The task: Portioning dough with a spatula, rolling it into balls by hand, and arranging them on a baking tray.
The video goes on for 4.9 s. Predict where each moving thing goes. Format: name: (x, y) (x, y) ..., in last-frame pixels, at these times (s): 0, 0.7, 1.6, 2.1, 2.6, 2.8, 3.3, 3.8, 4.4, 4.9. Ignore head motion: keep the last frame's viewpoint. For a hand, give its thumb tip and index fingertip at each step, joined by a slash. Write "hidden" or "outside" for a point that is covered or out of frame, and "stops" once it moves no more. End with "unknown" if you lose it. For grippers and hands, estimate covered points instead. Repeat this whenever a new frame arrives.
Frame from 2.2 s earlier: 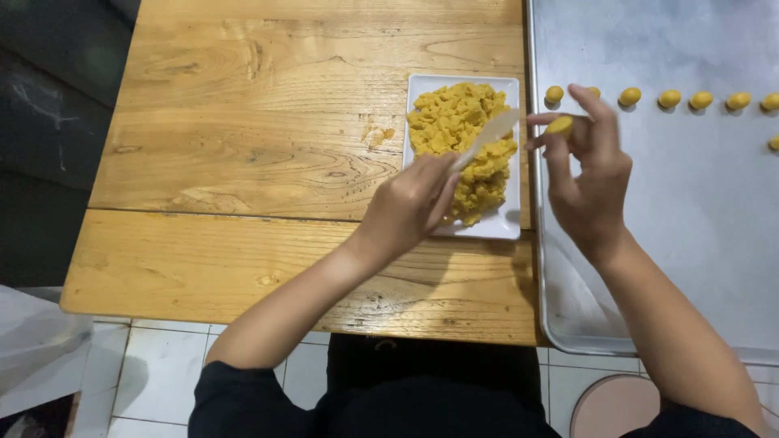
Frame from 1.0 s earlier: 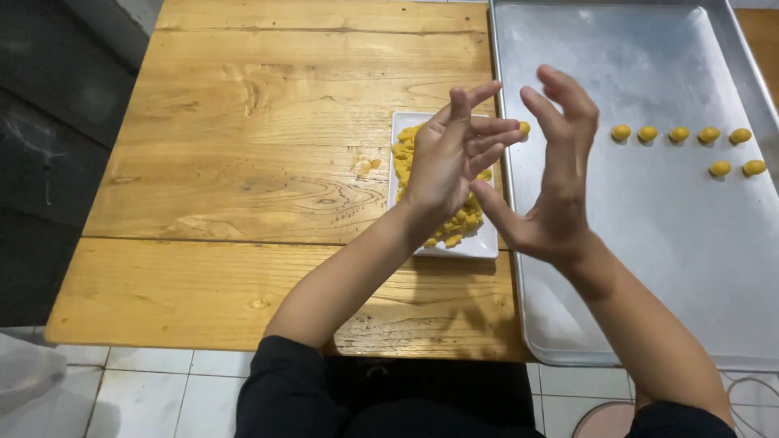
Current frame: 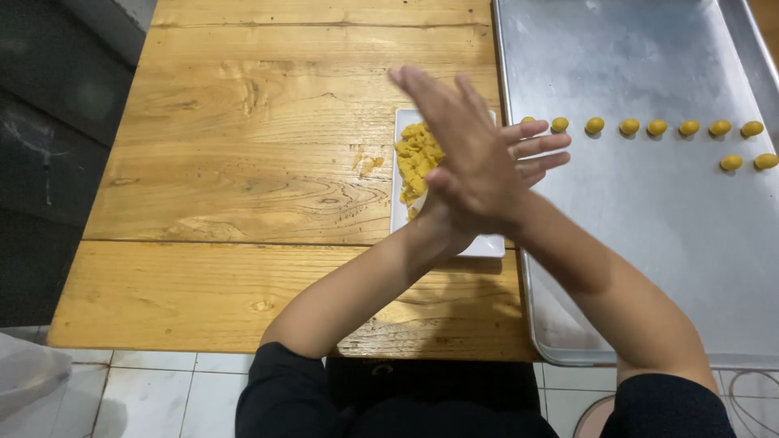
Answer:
left hand: (453, 130)/(514, 86) (461, 140)/(542, 128) (487, 138)/(543, 97) (463, 143)/(527, 117) (492, 132)/(545, 118) (488, 130)/(540, 104) (449, 135)/(533, 105) (499, 140)/(554, 117) (486, 156)/(538, 123) (469, 176)/(539, 126)
right hand: (428, 175)/(409, 79) (419, 205)/(383, 125) (440, 193)/(412, 80) (429, 224)/(405, 116) (414, 266)/(371, 162) (448, 210)/(435, 92) (416, 262)/(390, 159) (431, 237)/(403, 136) (428, 254)/(403, 149) (429, 225)/(397, 144)

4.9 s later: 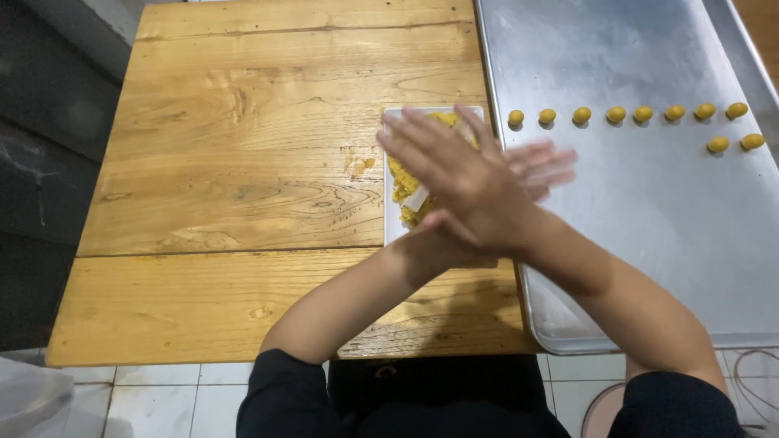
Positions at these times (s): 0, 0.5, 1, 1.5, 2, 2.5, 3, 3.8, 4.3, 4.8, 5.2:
yellow dough ball: hidden hidden (472, 176) (488, 177) (514, 172) (539, 166) (543, 171) (542, 171) (546, 177) outside (732, 125)
left hand: (457, 167)/(525, 115) (491, 132)/(529, 96) (473, 117)/(497, 113) (488, 118)/(538, 113) (545, 169)/(558, 143) (547, 177)/(556, 141) (544, 179)/(557, 144) (553, 178)/(563, 147) (544, 180)/(559, 153) (692, 177)/(701, 159) (708, 213)/(689, 205)
right hand: (421, 218)/(386, 140) (437, 172)/(419, 79) (479, 152)/(471, 110) (474, 194)/(493, 165) (516, 182)/(529, 160) (522, 179)/(543, 147) (524, 183)/(542, 149) (522, 185)/(544, 158) (527, 187)/(549, 161) outside (713, 134)/(726, 115)

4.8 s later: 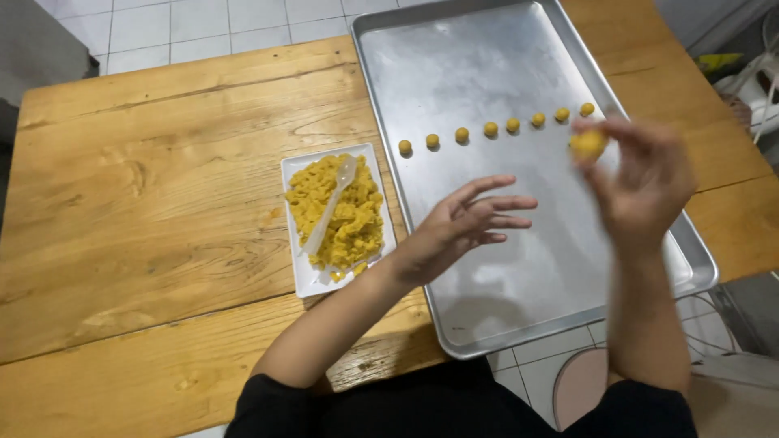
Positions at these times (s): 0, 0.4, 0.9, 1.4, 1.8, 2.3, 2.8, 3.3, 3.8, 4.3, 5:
translucent plastic spatula: (331, 206) (331, 206) (331, 206) (331, 206) (331, 206) (331, 206) (331, 206) (325, 201) (297, 202) stops
yellow dough ball: (588, 144) (570, 130) (552, 142) (550, 142) stops
left hand: (492, 206)/(515, 181) (548, 216)/(545, 205) (557, 225)/(555, 216) (550, 226)/(552, 219) (551, 228)/(551, 222) (548, 226)/(552, 223) (403, 260)/(421, 229) (324, 249)/(313, 220) (295, 240)/(296, 202) (294, 246)/(293, 212) (289, 240)/(290, 207)
right hand: (579, 164)/(613, 125) (561, 137)/(567, 121) (550, 146)/(556, 137) (606, 118)/(595, 113) (560, 143)/(553, 134) (547, 147)/(551, 136) (487, 160)/(486, 142) (357, 233)/(350, 209) (326, 222)/(328, 201) (328, 204)/(321, 187) (343, 193)/(315, 170)

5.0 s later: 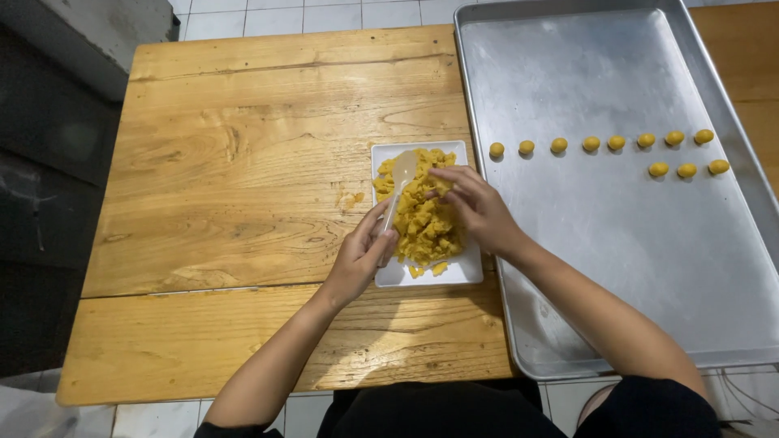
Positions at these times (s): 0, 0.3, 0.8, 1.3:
small yellow dough lump: (443, 186) (452, 184) (454, 193) (462, 189)
right hand: (449, 194)/(428, 167) (451, 188)/(439, 169) (446, 195)/(433, 191) (459, 187)/(445, 187)

